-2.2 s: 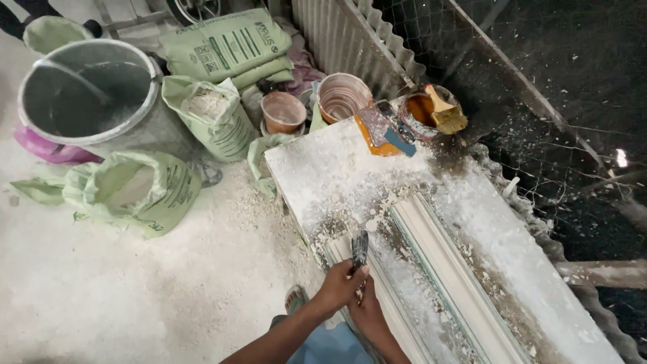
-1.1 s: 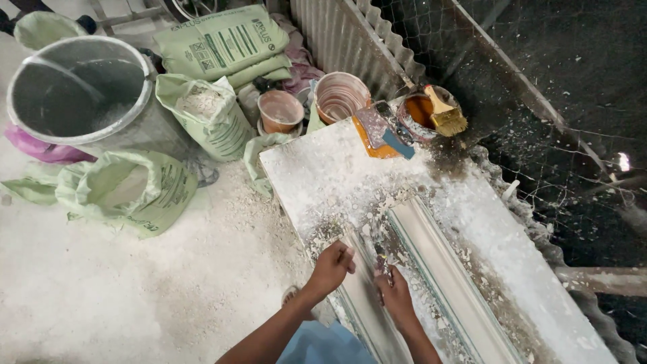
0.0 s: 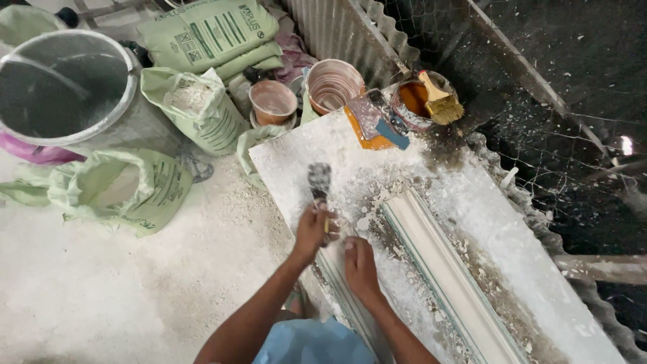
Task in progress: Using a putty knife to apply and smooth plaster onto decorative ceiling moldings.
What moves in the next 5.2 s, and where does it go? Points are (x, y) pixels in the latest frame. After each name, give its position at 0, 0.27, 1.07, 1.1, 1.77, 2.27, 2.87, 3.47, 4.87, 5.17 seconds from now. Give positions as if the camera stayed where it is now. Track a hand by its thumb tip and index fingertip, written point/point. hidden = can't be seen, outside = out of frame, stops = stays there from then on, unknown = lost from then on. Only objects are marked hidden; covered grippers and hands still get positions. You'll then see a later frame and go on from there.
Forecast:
plaster-stained putty knife with purple handle: (320, 197) (273, 144) (288, 130) (284, 123) (293, 171) (321, 282) (387, 328) (364, 330) (339, 280) (334, 267)
left hand: (321, 205)/(324, 201) (277, 158)/(276, 151) (282, 144)/(291, 128) (279, 136)/(288, 125) (294, 186)/(297, 171) (324, 296)/(327, 282) (355, 317)/(354, 291) (335, 316)/(332, 287) (326, 268)/(329, 263) (320, 253)/(323, 251)
right hand: (349, 250)/(344, 242) (328, 255)/(334, 232) (325, 252)/(335, 228) (326, 251)/(335, 228) (330, 248)/(340, 226) (357, 301)/(352, 303) (380, 356)/(387, 331) (366, 358)/(368, 328) (346, 301)/(344, 280) (338, 286)/(339, 267)

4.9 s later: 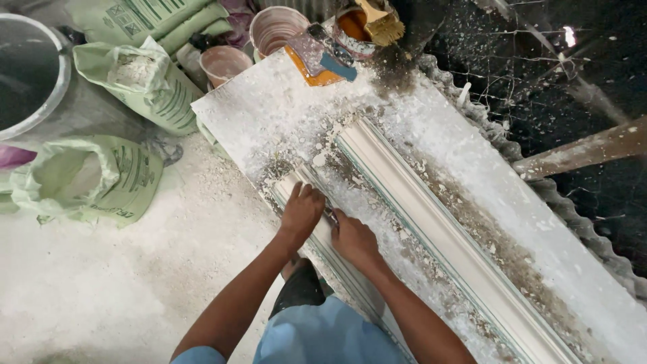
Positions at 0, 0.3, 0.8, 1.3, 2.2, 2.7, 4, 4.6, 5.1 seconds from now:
plaster-stained putty knife with purple handle: (328, 210) (321, 198) (323, 201) (351, 211) (323, 178) (358, 226) (312, 197) (329, 212) (303, 192)
left hand: (315, 202)/(318, 198) (307, 188)/(310, 187) (310, 188)/(312, 189) (314, 197)/(310, 175) (313, 196)/(309, 177) (310, 200)/(310, 182) (299, 194)/(303, 192) (317, 208)/(320, 206) (284, 174)/(302, 185)
right hand: (334, 227)/(333, 211) (326, 214)/(327, 200) (328, 212)/(328, 199) (355, 228)/(353, 218) (324, 193)/(325, 187) (357, 244)/(358, 241) (413, 351)/(432, 354) (413, 353)/(432, 355) (414, 356)/(432, 359)

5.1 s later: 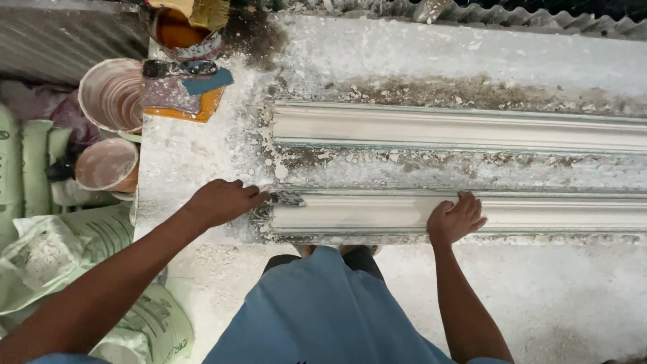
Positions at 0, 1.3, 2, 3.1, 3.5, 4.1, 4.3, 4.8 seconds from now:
plaster-stained putty knife with purple handle: (271, 198) (305, 199) (314, 199) (344, 198) (358, 198) (376, 197) (338, 190) (298, 189)
left hand: (242, 203)/(265, 195) (281, 205)/(295, 198) (290, 204)/(303, 199) (323, 199)/(336, 194) (335, 201)/(348, 196) (361, 194)/(368, 193) (329, 193)/(330, 190) (281, 195)/(290, 182)

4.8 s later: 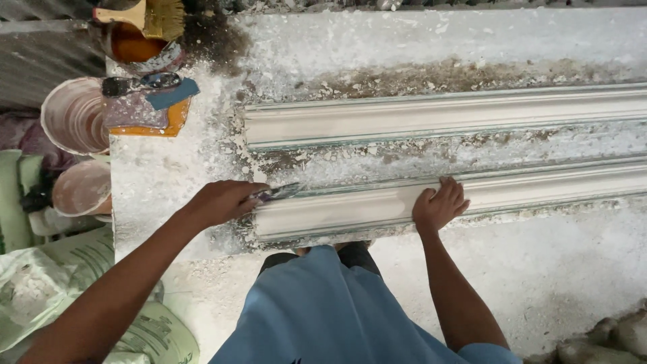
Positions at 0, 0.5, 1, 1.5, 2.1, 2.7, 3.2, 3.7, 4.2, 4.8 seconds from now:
plaster-stained putty knife with purple handle: (272, 193) (324, 192) (300, 189) (309, 188) (332, 193) (324, 197) (352, 185) (349, 203) (348, 199) (376, 194)
left hand: (255, 202)/(264, 187) (313, 201)/(322, 192) (292, 197)/(297, 188) (301, 195)/(306, 186) (318, 202)/(327, 191) (300, 204)/(314, 198) (326, 190)/(342, 184) (327, 210)/(343, 201) (327, 206)/(340, 199) (357, 200)/(369, 192)
right hand: (431, 192)/(441, 180) (429, 193)/(439, 180) (429, 192)/(439, 179) (429, 192)/(439, 179) (426, 193)/(437, 179) (427, 191)/(440, 177) (474, 185)/(483, 169) (515, 181)/(526, 170) (520, 184)/(529, 172) (519, 185)/(530, 172)

